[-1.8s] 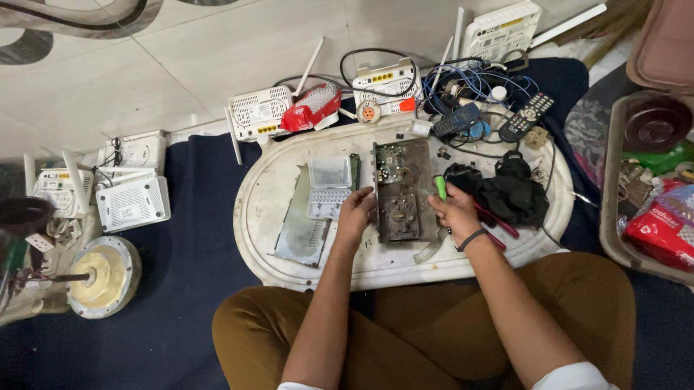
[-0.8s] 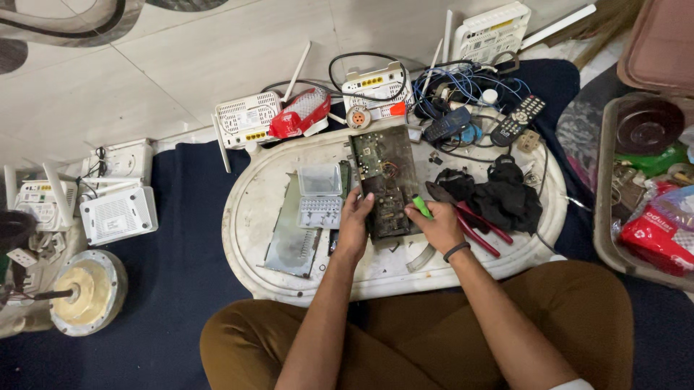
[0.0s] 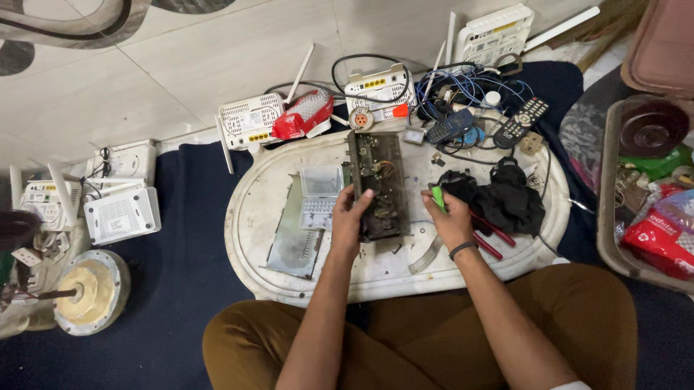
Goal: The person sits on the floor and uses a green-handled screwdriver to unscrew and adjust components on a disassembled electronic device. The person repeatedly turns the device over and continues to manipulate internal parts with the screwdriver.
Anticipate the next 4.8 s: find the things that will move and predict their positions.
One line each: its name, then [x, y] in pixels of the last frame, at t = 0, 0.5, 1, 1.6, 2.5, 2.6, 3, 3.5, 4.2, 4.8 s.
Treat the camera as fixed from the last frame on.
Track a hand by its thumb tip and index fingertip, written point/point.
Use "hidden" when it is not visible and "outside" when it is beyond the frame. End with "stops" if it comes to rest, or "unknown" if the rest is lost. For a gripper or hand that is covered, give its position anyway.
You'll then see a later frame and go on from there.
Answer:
open dark metal device chassis with circuit boards: [378, 185] [381, 201] [355, 179] [360, 184] [385, 203] [386, 204] [378, 205] [364, 186] [357, 184] [367, 188]
green-handled screwdriver: [439, 200] [435, 202] [413, 226] [417, 218] [437, 197] [437, 197] [436, 200] [419, 208] [413, 255] [451, 195]
flat grey ribbon cable: [427, 257] [427, 257] [427, 257] [427, 257] [427, 257] [427, 257] [427, 257] [427, 257] [421, 269] [437, 225]
red-handled pliers: [485, 231] [485, 231] [485, 231] [485, 231] [485, 231] [485, 231] [485, 231] [485, 231] [485, 231] [465, 237]
left hand: [368, 194]/[364, 185] [360, 195]/[366, 196] [327, 184]/[344, 183] [333, 187]/[346, 187] [362, 202]/[369, 199] [361, 203]/[363, 200] [355, 199]/[360, 191] [335, 188]/[344, 181] [330, 189]/[332, 182] [341, 191]/[343, 182]
right hand: [426, 200]/[425, 195] [421, 203]/[420, 200] [402, 233]/[403, 223] [406, 224]/[412, 221] [424, 198]/[423, 194] [424, 199]/[423, 196] [424, 201]/[427, 193] [415, 213]/[417, 201] [416, 276]/[407, 253] [437, 202]/[435, 197]

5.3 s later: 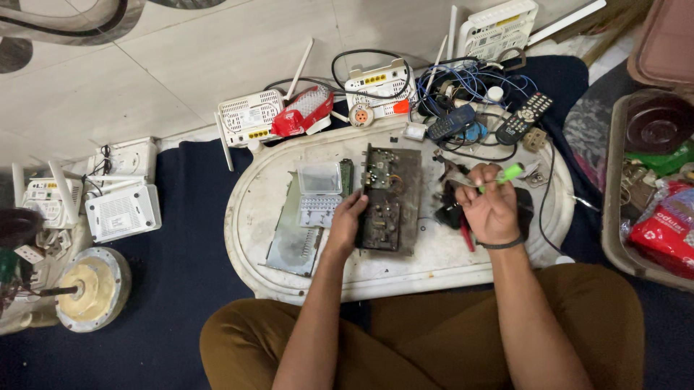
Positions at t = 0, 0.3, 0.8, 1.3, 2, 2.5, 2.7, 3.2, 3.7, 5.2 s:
open dark metal device chassis with circuit boards: [389, 200] [394, 209] [395, 216] [395, 215] [395, 215] [395, 215] [395, 215] [397, 223] stops
green-handled screwdriver: [504, 175] [510, 175] [503, 184] [484, 186] [449, 199] [425, 206] [415, 207] [418, 193] [411, 201] [410, 204]
flat grey ribbon cable: [458, 178] [456, 174] [463, 187] [444, 189] [435, 230] [415, 223] hidden hidden hidden hidden
red-handled pliers: [465, 224] [458, 205] stops
left hand: [365, 197]/[365, 190] [373, 204]/[373, 196] [370, 212]/[366, 201] [406, 219]/[394, 183] [384, 202]/[391, 201] [401, 216]/[402, 209] [398, 210]/[398, 204] [384, 212]/[385, 199] [381, 214]/[387, 194] [381, 211]/[391, 200]
right hand: [492, 185]/[489, 179] [501, 176]/[491, 163] [488, 178]/[482, 178] [467, 182]/[463, 183] [423, 198]/[416, 204] [407, 203]/[409, 222] [403, 216]/[402, 220] [409, 200]/[421, 204] [412, 206]/[403, 198] [414, 205]/[400, 200]

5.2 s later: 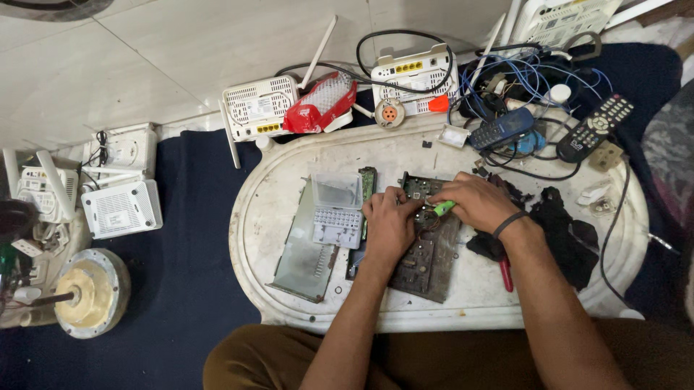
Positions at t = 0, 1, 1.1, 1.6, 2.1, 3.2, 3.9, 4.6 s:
open dark metal device chassis with circuit boards: [425, 238] [422, 237] [419, 239] [408, 239] stops
green-handled screwdriver: [445, 207] [439, 206] [440, 209] [430, 206] [434, 206] [437, 203] [435, 211] [432, 215]
left hand: [409, 214]/[422, 202] [396, 213]/[398, 178] [397, 218]/[401, 180] [398, 214]/[399, 181] [401, 212]/[402, 185] [394, 208]/[399, 193] [395, 210]/[400, 193] [412, 212]/[395, 191]
right hand: [449, 208]/[433, 201] [447, 210]/[434, 199] [448, 212]/[436, 204] [434, 214]/[440, 208] [437, 214]/[439, 209] [434, 211]/[439, 205] [435, 218]/[431, 207] [439, 219]/[427, 210]

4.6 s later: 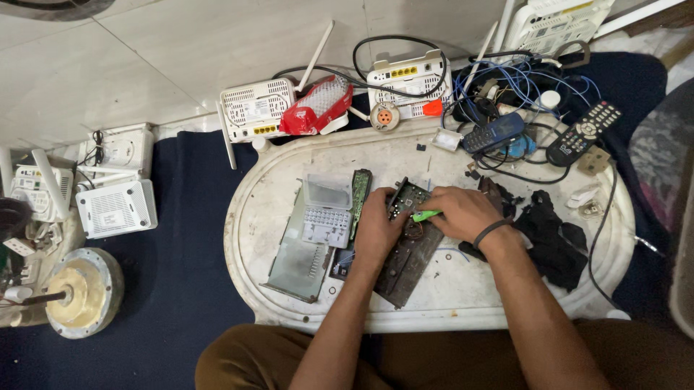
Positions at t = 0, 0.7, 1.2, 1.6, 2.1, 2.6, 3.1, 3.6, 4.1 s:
green-handled screwdriver: [426, 214] [425, 216] [458, 163] [440, 177] [434, 181] [434, 181] [429, 183] [421, 187] [421, 189]
flat grey ribbon cable: hidden hidden [436, 216] [435, 217] [430, 214] [426, 210] [420, 207] hidden hidden
left hand: [407, 212]/[391, 191] [407, 212]/[391, 191] [409, 211]/[391, 191] [409, 211]/[391, 191] [407, 209]/[391, 186] [445, 225]/[442, 242] [438, 217]/[448, 222] [437, 231]/[416, 210] [434, 234]/[405, 205]
right hand: [433, 219]/[422, 210] [430, 221]/[423, 213] [440, 172]/[435, 170] [426, 190]/[431, 187] [420, 193]/[423, 187] [419, 191]/[421, 186] [416, 193]/[418, 188] [409, 197]/[413, 191] [411, 200]/[413, 193]

